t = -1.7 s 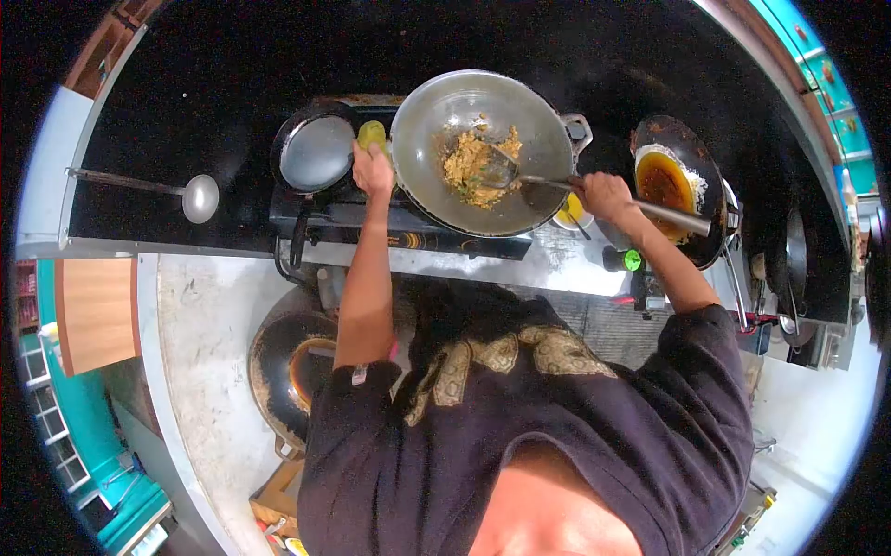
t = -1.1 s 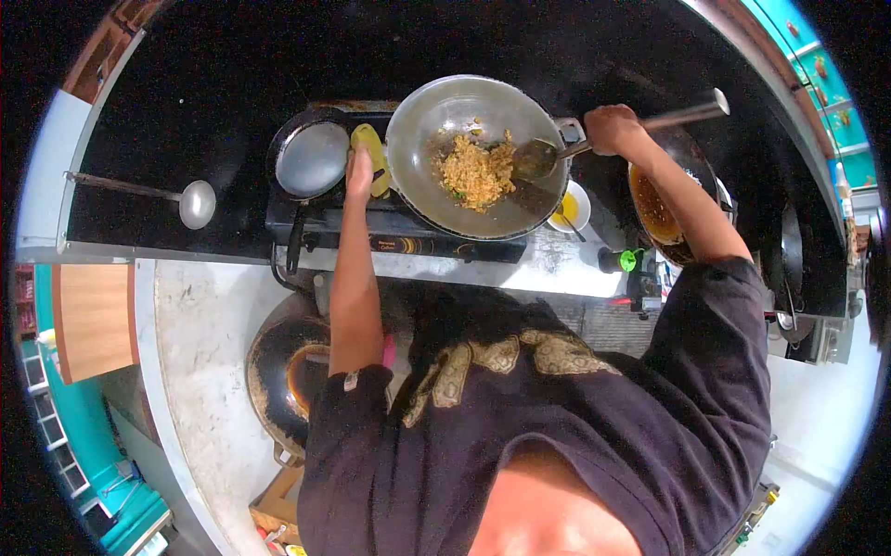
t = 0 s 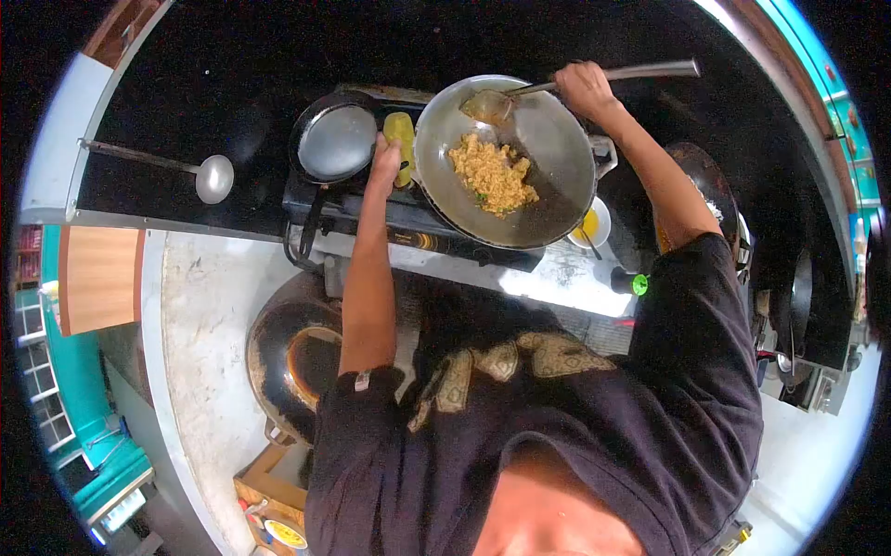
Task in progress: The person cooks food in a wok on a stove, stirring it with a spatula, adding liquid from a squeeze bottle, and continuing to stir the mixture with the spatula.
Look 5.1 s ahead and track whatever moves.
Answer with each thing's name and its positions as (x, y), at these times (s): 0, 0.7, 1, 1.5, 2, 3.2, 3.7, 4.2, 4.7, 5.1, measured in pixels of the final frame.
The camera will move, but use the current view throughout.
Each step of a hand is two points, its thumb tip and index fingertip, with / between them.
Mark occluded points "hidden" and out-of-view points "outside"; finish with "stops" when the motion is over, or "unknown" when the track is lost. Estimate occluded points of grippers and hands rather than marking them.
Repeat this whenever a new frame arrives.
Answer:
long metal spatula: (574, 83) (623, 159) (581, 206) (597, 184) (579, 218) (619, 137) (584, 117) (610, 153) (593, 188) (611, 158)
right hand: (565, 88)/(565, 88) (616, 162)/(618, 156) (555, 203)/(560, 195) (599, 189)/(592, 190) (569, 215)/(572, 216) (609, 136)/(612, 137) (579, 125)/(584, 126) (592, 164)/(597, 158) (569, 191)/(576, 184) (584, 165)/(600, 161)

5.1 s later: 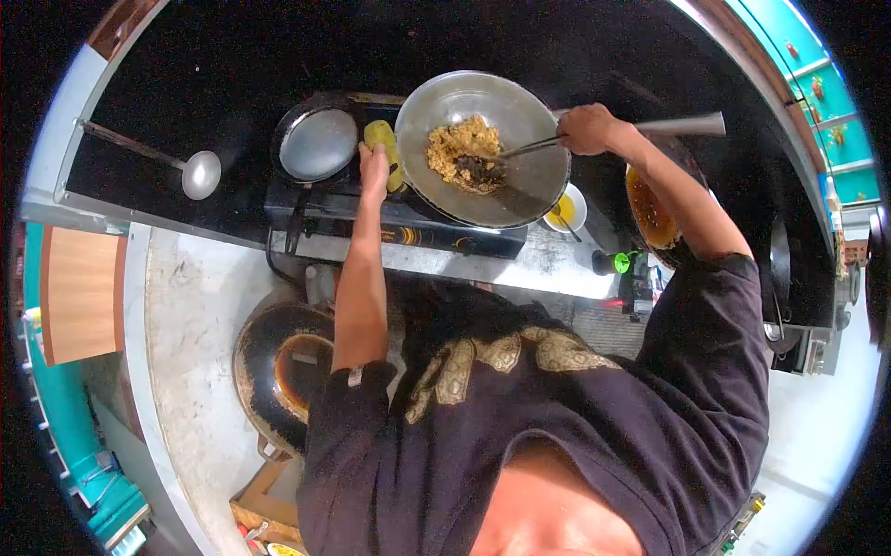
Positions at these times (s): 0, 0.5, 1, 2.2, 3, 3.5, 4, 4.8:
long metal spatula: (585, 133) (530, 128) (528, 141) (520, 138) (523, 130) (530, 134) (543, 137) (555, 123)
right hand: (561, 141)/(575, 137) (501, 153)/(507, 146) (500, 157)/(504, 152) (483, 150)/(485, 140) (494, 134)/(498, 130) (498, 145)/(510, 135) (511, 153)/(521, 141) (528, 151)/(535, 135)

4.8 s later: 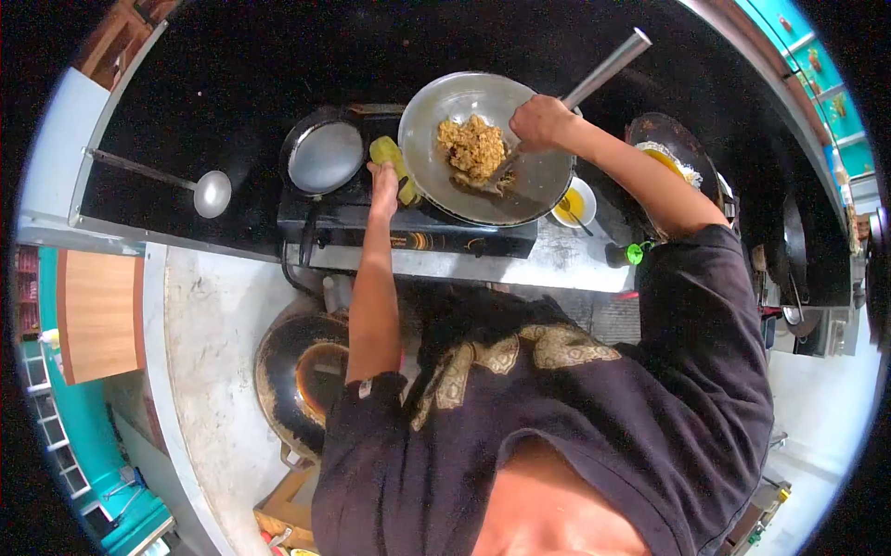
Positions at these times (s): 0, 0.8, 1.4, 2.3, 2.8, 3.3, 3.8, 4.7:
long metal spatula: (550, 117) (574, 131) (580, 118) (538, 77) (573, 86) (569, 138) (573, 134) (547, 165)
left hand: (386, 161)/(379, 156) (384, 158)/(368, 157) (381, 151)/(365, 152) (379, 147)/(366, 146) stops
right hand: (527, 147)/(532, 131) (559, 142)/(564, 142) (566, 123)/(570, 116) (531, 83)/(534, 78) (569, 93)/(563, 85) (557, 142)/(562, 135) (567, 142)/(555, 125) (534, 160)/(533, 158)

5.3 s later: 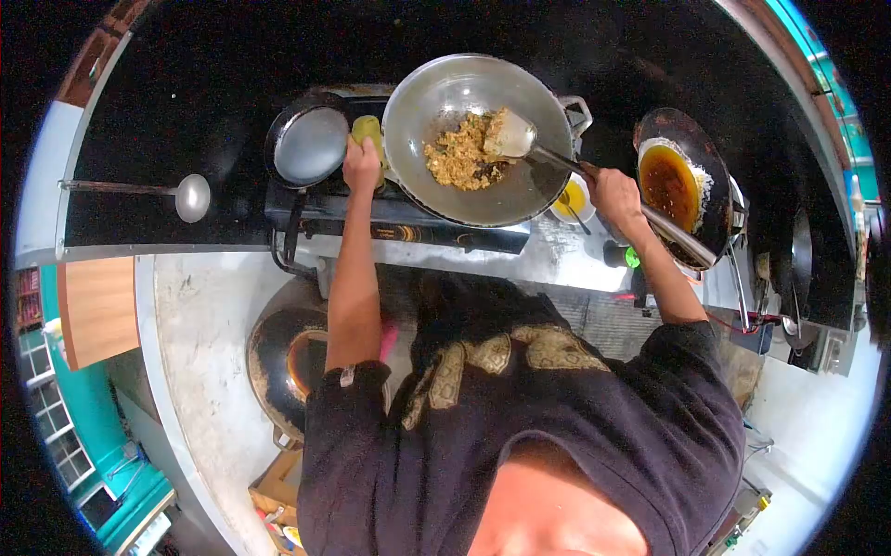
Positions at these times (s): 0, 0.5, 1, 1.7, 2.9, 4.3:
long metal spatula: (592, 174) (582, 159) (596, 164) (568, 132) (558, 186) (552, 178)
right hand: (593, 178)/(593, 177) (570, 162)/(567, 154) (587, 166)/(589, 168) (554, 136)/(551, 128) (546, 179)/(541, 190) (537, 175)/(540, 175)

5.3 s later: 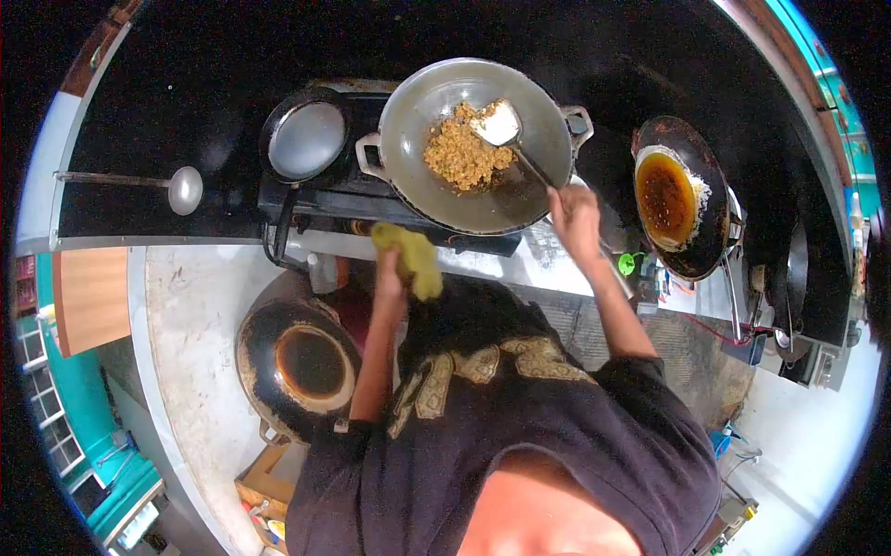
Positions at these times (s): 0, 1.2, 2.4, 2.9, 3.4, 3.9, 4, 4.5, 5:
yellow-green cloth: (408, 256) (405, 317) (391, 315) (384, 310) (446, 292) (487, 309) (500, 316) (494, 368) (500, 478)
left hand: (394, 246)/(406, 237) (383, 306)/(404, 302) (369, 307)/(389, 300) (361, 303)/(383, 297) (441, 281)/(456, 282) (481, 299)/(489, 298) (491, 308)/(499, 303) (503, 377)/(492, 360) (487, 485)/(490, 473)
right hand: (554, 198)/(557, 191) (492, 155)/(489, 149) (482, 146)/(484, 146) (509, 140)/(511, 132) (481, 281)/(475, 278) (592, 316)/(586, 308) (637, 321)/(632, 312) (774, 470)/(775, 469) outside

